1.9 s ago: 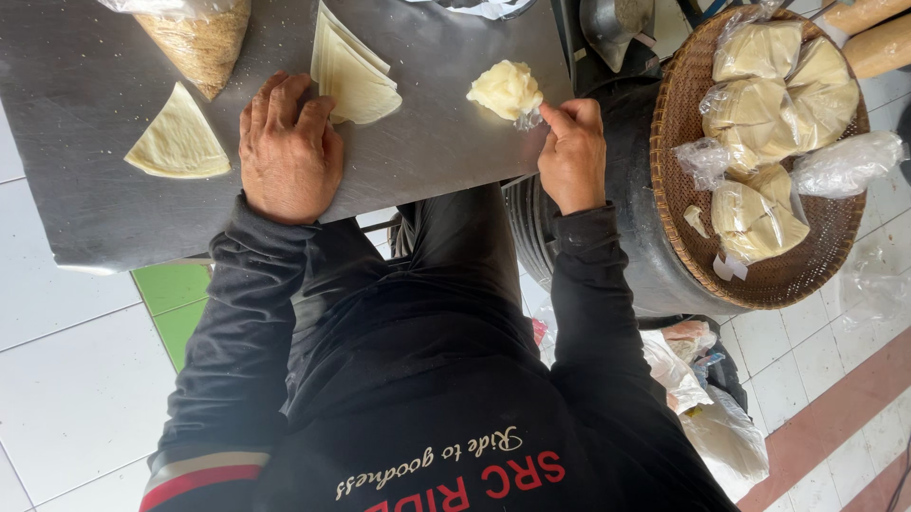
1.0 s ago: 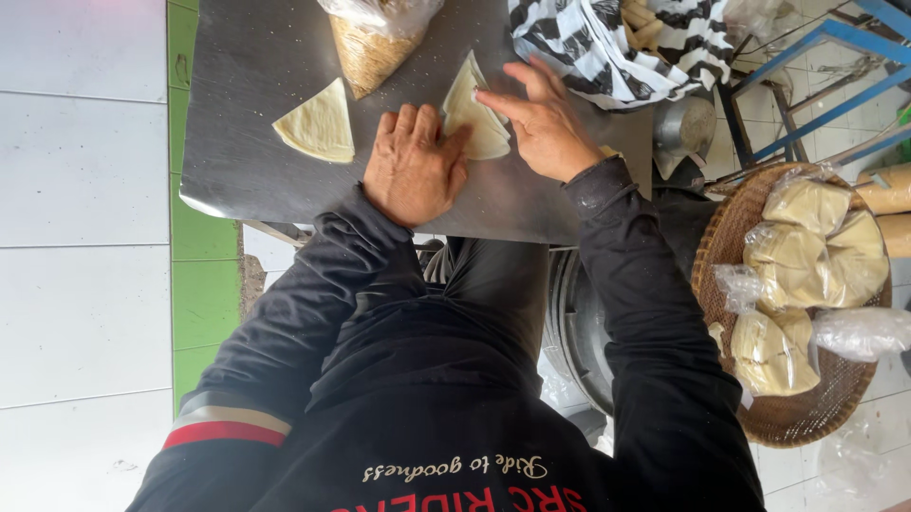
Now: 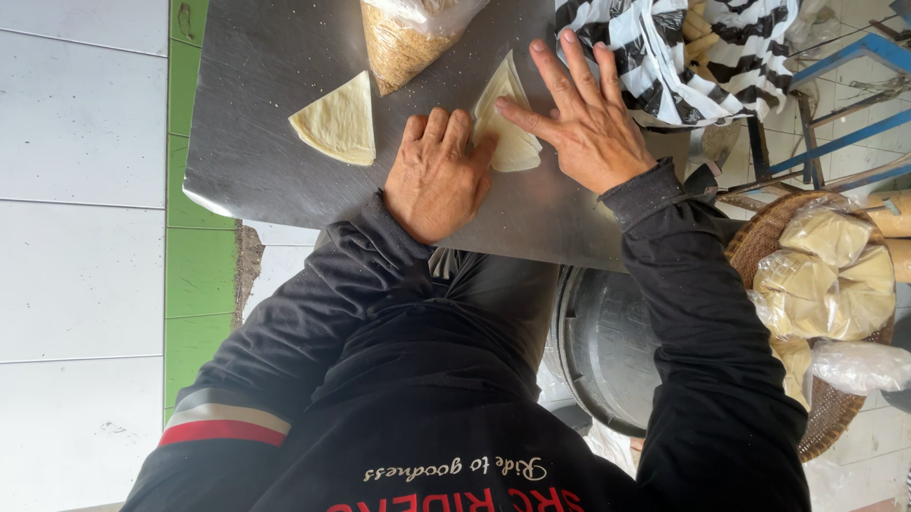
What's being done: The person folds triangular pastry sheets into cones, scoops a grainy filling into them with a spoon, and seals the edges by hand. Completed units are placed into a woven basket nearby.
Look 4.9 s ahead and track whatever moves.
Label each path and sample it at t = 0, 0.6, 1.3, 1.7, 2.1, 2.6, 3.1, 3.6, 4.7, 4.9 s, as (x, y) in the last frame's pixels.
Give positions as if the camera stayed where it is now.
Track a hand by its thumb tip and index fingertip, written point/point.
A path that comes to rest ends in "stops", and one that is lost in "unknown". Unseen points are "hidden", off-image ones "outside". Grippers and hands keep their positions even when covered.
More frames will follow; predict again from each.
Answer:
right hand: (576, 114)/(501, 101) (577, 96)/(508, 70) (564, 92)/(530, 88) (565, 103)/(545, 107) (587, 105)/(509, 99) (577, 74)/(525, 54) (534, 123)/(493, 95) (530, 133)/(499, 96) (548, 117)/(545, 110) (546, 138)/(520, 108)

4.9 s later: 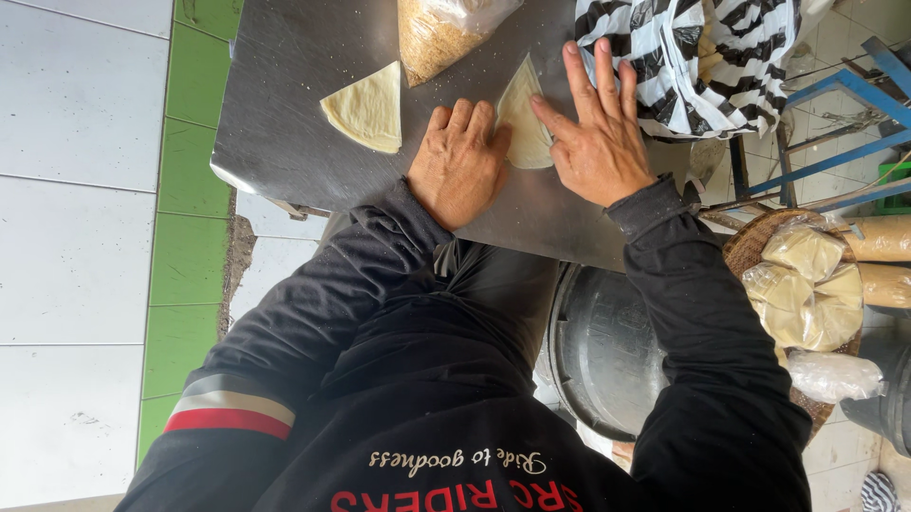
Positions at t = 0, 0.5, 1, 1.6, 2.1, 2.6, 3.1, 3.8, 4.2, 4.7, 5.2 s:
left hand: (498, 166)/(500, 133) (494, 162)/(498, 134) (502, 151)/(514, 115) (451, 200)/(448, 182) (526, 309)/(546, 271) (489, 299)/(516, 220) (461, 298)/(467, 186) (353, 74)/outside (352, 78)/(308, 26) (353, 77)/(316, 34) (352, 79)/(318, 41)
right hand: (562, 139)/(539, 107) (572, 144)/(555, 123) (544, 238)/(525, 231) (701, 303)/(666, 299) (506, 364)/(504, 349) (498, 441)/(490, 303) (495, 413)/(493, 259) outside outside outside outside

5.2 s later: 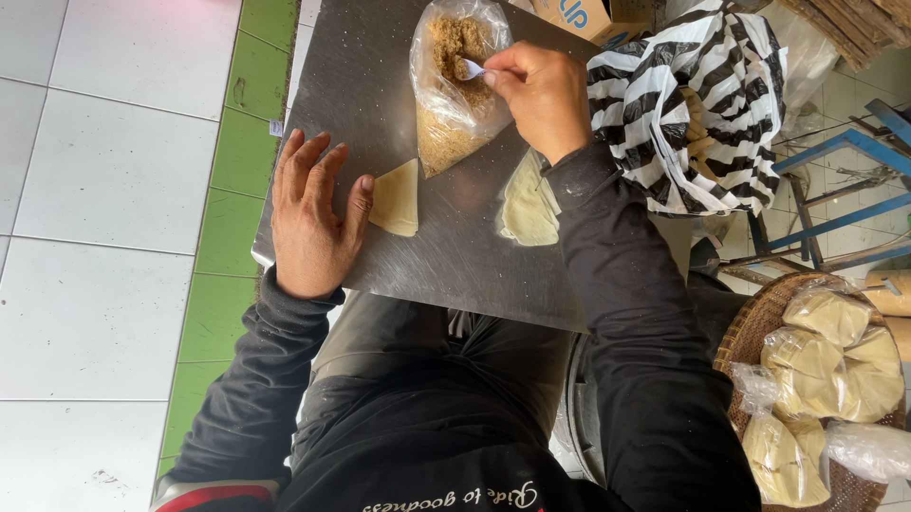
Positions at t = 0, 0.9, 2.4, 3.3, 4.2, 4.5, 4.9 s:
small white plastic spoon: (474, 68) (550, 238) hidden hidden hidden hidden hidden
triangular pastry sheet: (528, 206) (528, 206) (528, 206) (525, 200) (522, 188) (524, 180) (525, 180)
left hand: (368, 182)/(340, 152) (498, 268)/(510, 234) (503, 247)/(496, 231) (517, 245)/(514, 239) (507, 243)/(516, 232) (510, 233)/(511, 226) (518, 227)/(520, 222)
right hand: (492, 73)/(492, 64) (565, 242)/(565, 234) unknown

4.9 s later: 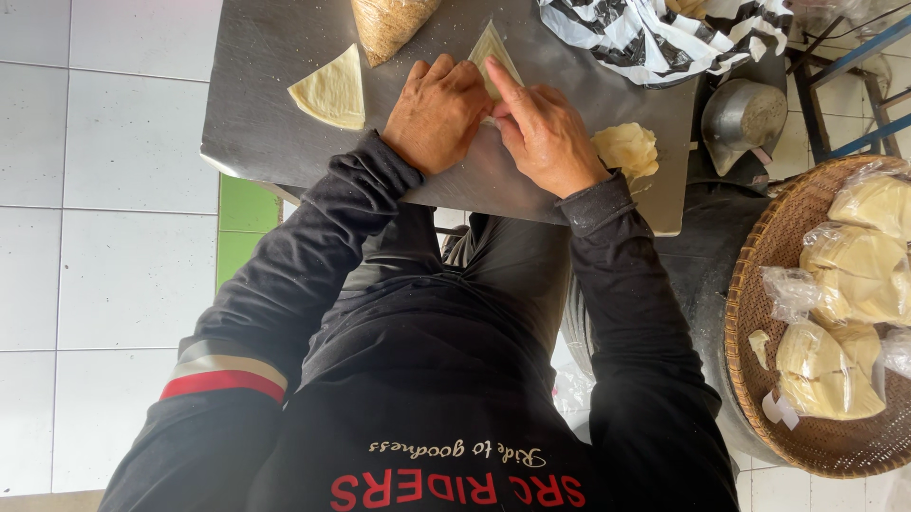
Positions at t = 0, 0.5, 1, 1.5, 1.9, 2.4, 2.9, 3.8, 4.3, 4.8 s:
triangular pastry sheet: (491, 71) (488, 71) (492, 69) (490, 66) (488, 65) (487, 64) (495, 50) (490, 56) stops
left hand: (480, 117)/(482, 111) (475, 106)/(483, 98) (474, 98)/(487, 91) (471, 101)/(476, 100) (477, 98)/(473, 96) (483, 99)/(475, 94) (488, 86)/(474, 83) (483, 83)/(480, 74) (482, 79)/(478, 68) (482, 75)/(476, 67)
right hand: (500, 123)/(494, 58) (508, 101)/(496, 30) (503, 95)/(511, 10) (502, 93)/(510, 6) (496, 111)/(502, 33) (499, 94)/(498, 22) (498, 97)/(483, 37) (502, 87)/(487, 30) stops

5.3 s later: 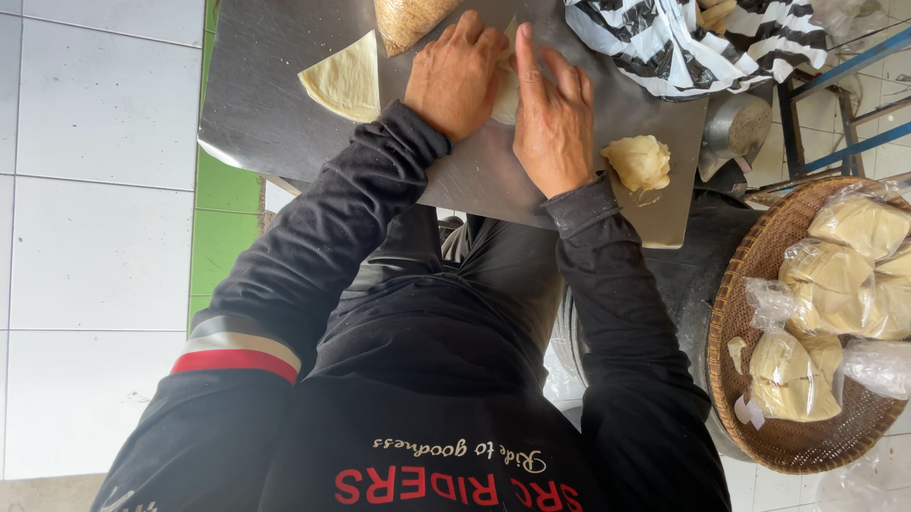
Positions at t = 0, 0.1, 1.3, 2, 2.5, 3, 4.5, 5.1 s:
small white plastic spoon: hidden hidden hidden hidden outside outside (514, 111) (532, 108)
triangular pastry sheet: (508, 60) (506, 57) (511, 38) hidden hidden hidden hidden hidden
left hand: (493, 73)/(498, 56) (482, 100)/(488, 87) (478, 141)/(486, 123) (477, 140)/(481, 128) (478, 140)/(473, 130) (479, 144)/(478, 127) (473, 135)/(479, 107) (475, 139)/(483, 105)
right hand: (529, 94)/(531, 31) (532, 92)/(530, 24) (534, 40)/outside outside outside outside (537, 122)/(529, 116) (555, 127)/(551, 121)

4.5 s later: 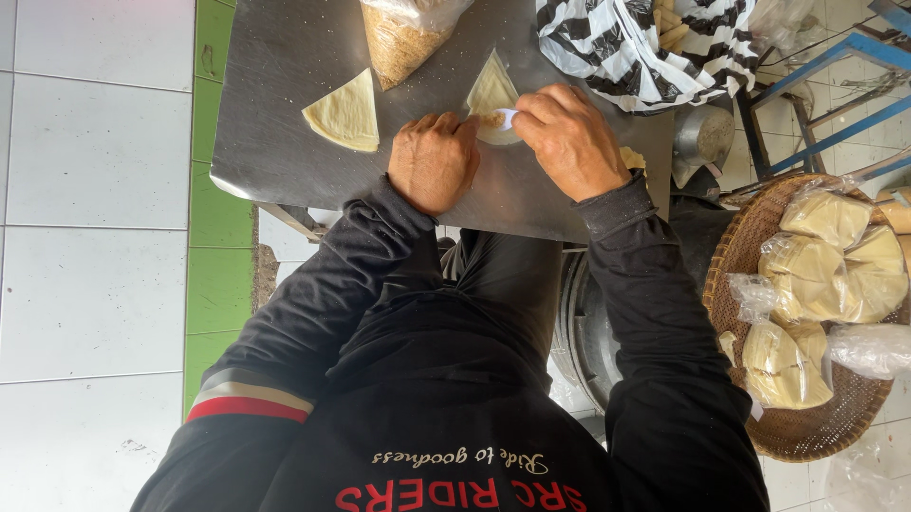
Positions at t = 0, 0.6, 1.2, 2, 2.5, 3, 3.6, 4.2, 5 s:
small white plastic spoon: (505, 118) (521, 114) outside (482, 48) (490, 32) outside hidden hidden hidden
left hand: (468, 143)/(471, 118) (470, 148)/(475, 116) (464, 134)/(460, 118) (468, 130)/(459, 132) (465, 131)/(456, 131) (465, 129)/(456, 124) (476, 138)/(464, 130) (480, 138)/(468, 131) (485, 136)/(496, 96)
right hand: (527, 127)/(519, 122) (543, 131)/(539, 125) outside (518, 31)/(528, 20) (506, 34)/(507, 9) outside (533, 140)/(554, 118) (519, 141)/(548, 97) (505, 143)/(542, 84)

